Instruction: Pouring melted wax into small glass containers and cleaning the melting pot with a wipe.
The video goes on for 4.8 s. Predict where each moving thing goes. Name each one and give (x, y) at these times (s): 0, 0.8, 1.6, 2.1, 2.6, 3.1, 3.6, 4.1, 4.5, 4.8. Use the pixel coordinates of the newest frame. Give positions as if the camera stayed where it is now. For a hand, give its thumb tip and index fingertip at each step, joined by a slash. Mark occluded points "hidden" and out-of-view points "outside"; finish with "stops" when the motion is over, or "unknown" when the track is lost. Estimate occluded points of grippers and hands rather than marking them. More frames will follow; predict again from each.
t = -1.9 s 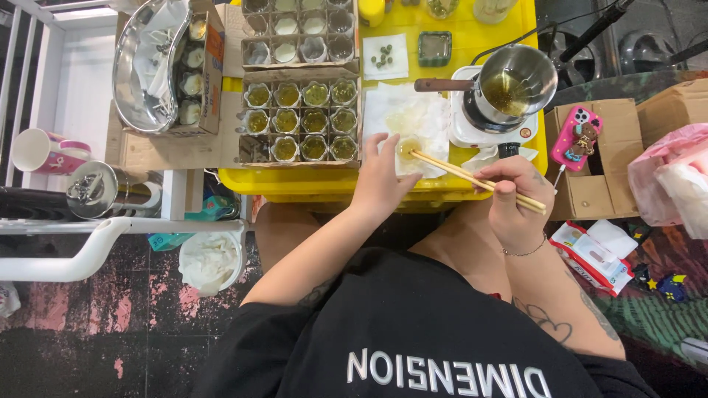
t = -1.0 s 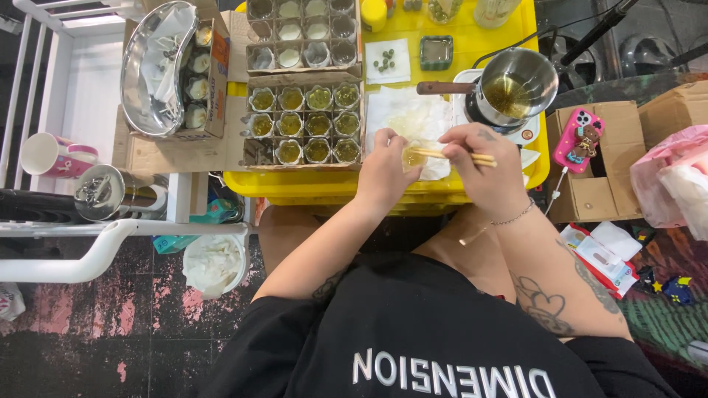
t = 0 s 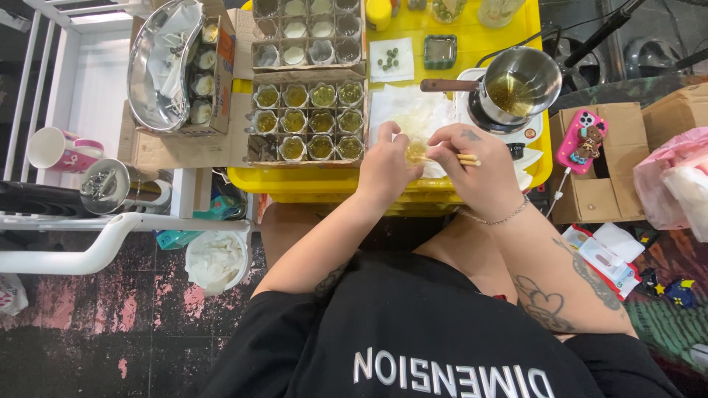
pair of wooden chopsticks: (451, 158) (503, 177) (524, 181) (526, 187) (525, 188) (522, 191) (523, 194) (533, 202) (540, 201) (544, 202)
small scalloped glass cup: (416, 151) (407, 145) (319, 141) (260, 147) (259, 150) (264, 154) hidden hidden hidden (265, 154)
left hand: (421, 171)/(405, 146) (417, 158)/(396, 141) (334, 153)/(308, 140) (275, 151)/(249, 148) (272, 157)/(245, 149) (272, 162)/(248, 147) (310, 106)/(292, 87) (357, 70)/(343, 49) (359, 77)/(341, 48) (362, 66)/(333, 41)
right hand: (428, 150)/(437, 144) (530, 181)/(518, 171) (575, 185)/(558, 174) (586, 196)/(565, 186) (584, 198)/(564, 186) (579, 198)/(558, 185) (573, 207)/(550, 198) (570, 217)/(559, 200) (577, 219)/(566, 203) (595, 223)/(576, 207)

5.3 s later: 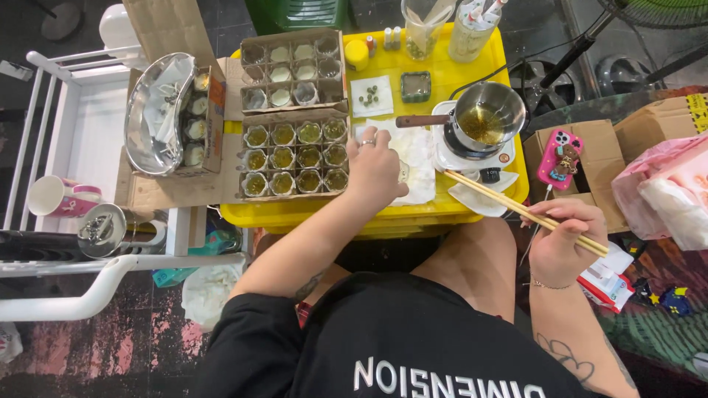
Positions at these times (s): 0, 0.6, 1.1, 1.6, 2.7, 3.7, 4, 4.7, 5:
pair of wooden chopsticks: (525, 211) (526, 213) (524, 218) (525, 219) (423, 168) (444, 169) (453, 174) (464, 179) (466, 181)
steel saucepan with wooden handle: (488, 115) (488, 115) (479, 117) (448, 97) (369, 137) (372, 141) (374, 140) (379, 139) (379, 137)
left hand: (401, 189)/(387, 167) (369, 120)/(367, 111) (442, 121)/(422, 146) (401, 122)/(398, 141) (342, 178)/(342, 182) (347, 182)/(342, 187) (350, 182)/(345, 189) (354, 185)/(347, 185) (355, 182)/(348, 180)
right hand: (578, 230)/(558, 215) (579, 231)/(558, 216) (578, 236)/(558, 218) (580, 234)/(556, 220) (417, 176)/(420, 170) (458, 174)/(455, 164) (470, 178)/(462, 167) (488, 190)/(475, 176) (490, 191)/(478, 177)

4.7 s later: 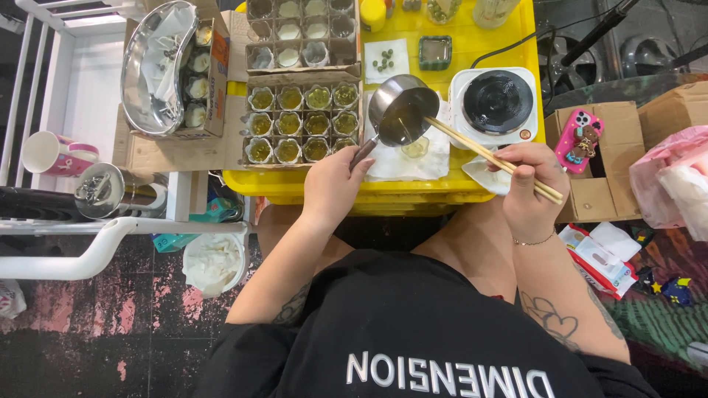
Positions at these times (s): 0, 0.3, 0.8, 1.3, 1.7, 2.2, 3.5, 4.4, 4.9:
pair of wooden chopsticks: (493, 159) (495, 161) (497, 162) (498, 163) (498, 163) (506, 165) (577, 149) (586, 145) (581, 151)
steel saucepan with wooden handle: (404, 111) (405, 108) (406, 105) (407, 103) (406, 103) (397, 98) (514, 77) (523, 80) (523, 80)
left hand: (372, 160)/(363, 159) (372, 157)/(364, 154) (372, 156)/(365, 152) (373, 155)/(364, 151) (372, 154)/(364, 150) (365, 143)/(364, 157) (460, 90)/(454, 116) (419, 85)/(394, 71) (419, 169)/(406, 144)
right hand: (521, 172)/(504, 156) (523, 173)/(508, 157) (524, 175)/(508, 159) (528, 174)/(510, 160) (529, 176)/(511, 160) (556, 187)/(526, 164) (629, 185)/(607, 157) (642, 173)/(614, 152) (636, 178)/(609, 158)

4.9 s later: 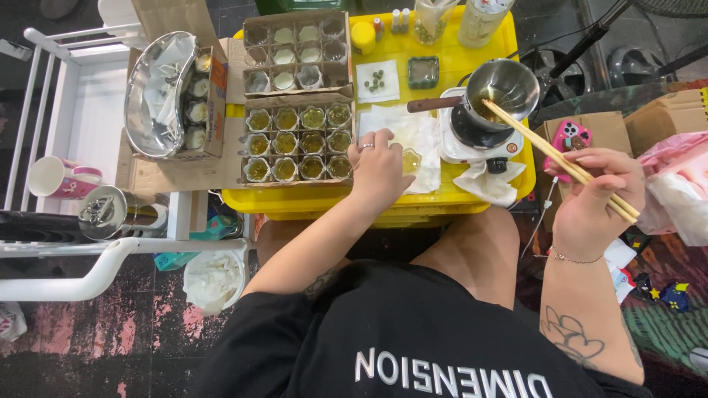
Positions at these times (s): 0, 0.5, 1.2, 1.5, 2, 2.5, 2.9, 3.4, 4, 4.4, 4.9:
pair of wooden chopsticks: (561, 160) (558, 160) (563, 159) (566, 161) (565, 161) (570, 160) (581, 168) (587, 169) (581, 171) (581, 179) (592, 181)
small scalloped glass cup: (408, 161) (405, 162) (333, 68) (337, 72) stops
small scalloped glass cup: (334, 51) (334, 51) (334, 51) (334, 51) (334, 51) (336, 51) (337, 50) (335, 29) (396, 129) (408, 155) (406, 159)
left hand: (411, 181)/(397, 158) (409, 180)/(392, 153) (342, 89)/(319, 73) (347, 96)/(322, 75) (333, 89)/(322, 68) (340, 71)/(323, 54) (343, 76)/(324, 52) (343, 54)/(313, 37) (396, 156)/(374, 125) (407, 178)/(393, 153) (428, 64)/(413, 95)
right hand: (613, 184)/(589, 166) (610, 184)/(585, 166) (614, 181)/(591, 164) (614, 183)/(590, 171) (615, 181)/(590, 171) (619, 184)/(595, 171) (639, 202)/(615, 183) (647, 203)/(617, 187) (643, 206)/(616, 184) (643, 212)/(613, 190) (657, 219)/(624, 195)

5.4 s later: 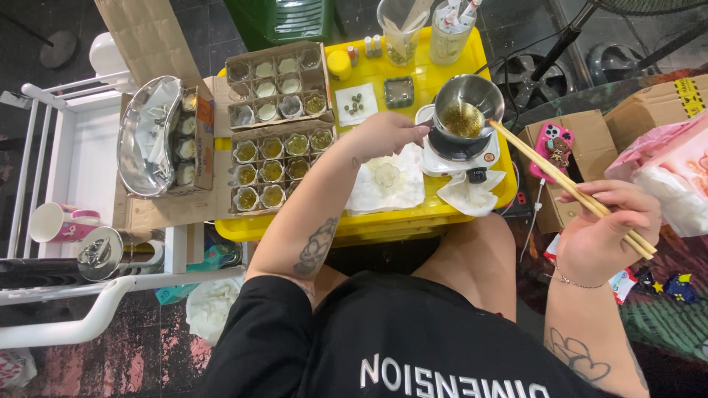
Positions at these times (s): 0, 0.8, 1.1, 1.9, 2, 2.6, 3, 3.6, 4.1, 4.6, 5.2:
pair of wooden chopsticks: (572, 188) (496, 181) (467, 183) (395, 167) (404, 168) (403, 176) (404, 164) (415, 158) (400, 168) (416, 162) (411, 175)
steel saucepan with wooden handle: (468, 107) (370, 141) (368, 144) (355, 141) (354, 141) (356, 143) stops
left hand: (427, 131)/(420, 147) (343, 183)/(340, 184) (343, 187)/(336, 188) (340, 186)/(337, 189) (338, 186)/(337, 190) (339, 187)/(339, 191) (340, 188)/(339, 191) stops
right hand: (636, 222)/(603, 205) (547, 206)/(522, 185) (507, 201)/(484, 182) (394, 176)/(397, 178) (403, 170)/(406, 169) (399, 176)/(402, 172) (401, 172)/(403, 166) (416, 147)/(418, 148) (395, 165)/(397, 160) (407, 157)/(408, 153) (406, 166)/(405, 165)

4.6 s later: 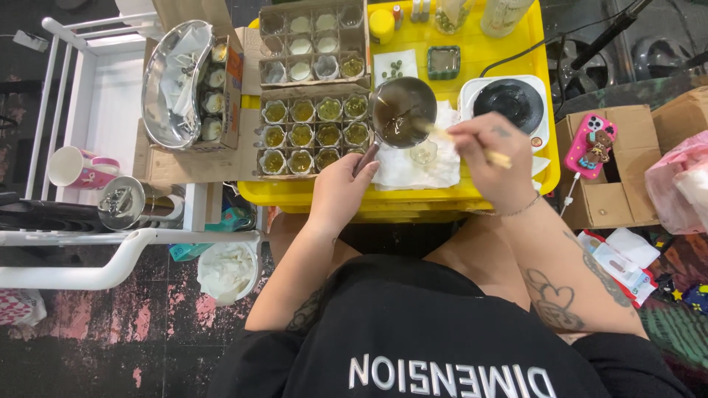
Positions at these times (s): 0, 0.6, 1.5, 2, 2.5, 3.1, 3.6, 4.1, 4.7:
pair of wooden chopsticks: (462, 140) (456, 154) (481, 148) (488, 155) (492, 158) (498, 159) (503, 168) (507, 181) (500, 179)
steel saucepan with wooden handle: (404, 112) (407, 113) (406, 114) (414, 117) (418, 118) (421, 121) (426, 123) stops
right hand: (454, 134)/(455, 130) (451, 144)/(449, 143) (499, 147)/(492, 141) (506, 156)/(499, 148) (511, 159)/(503, 151) (517, 161)/(508, 152) (516, 169)/(506, 160) (531, 186)/(520, 172) (513, 178)/(513, 168)

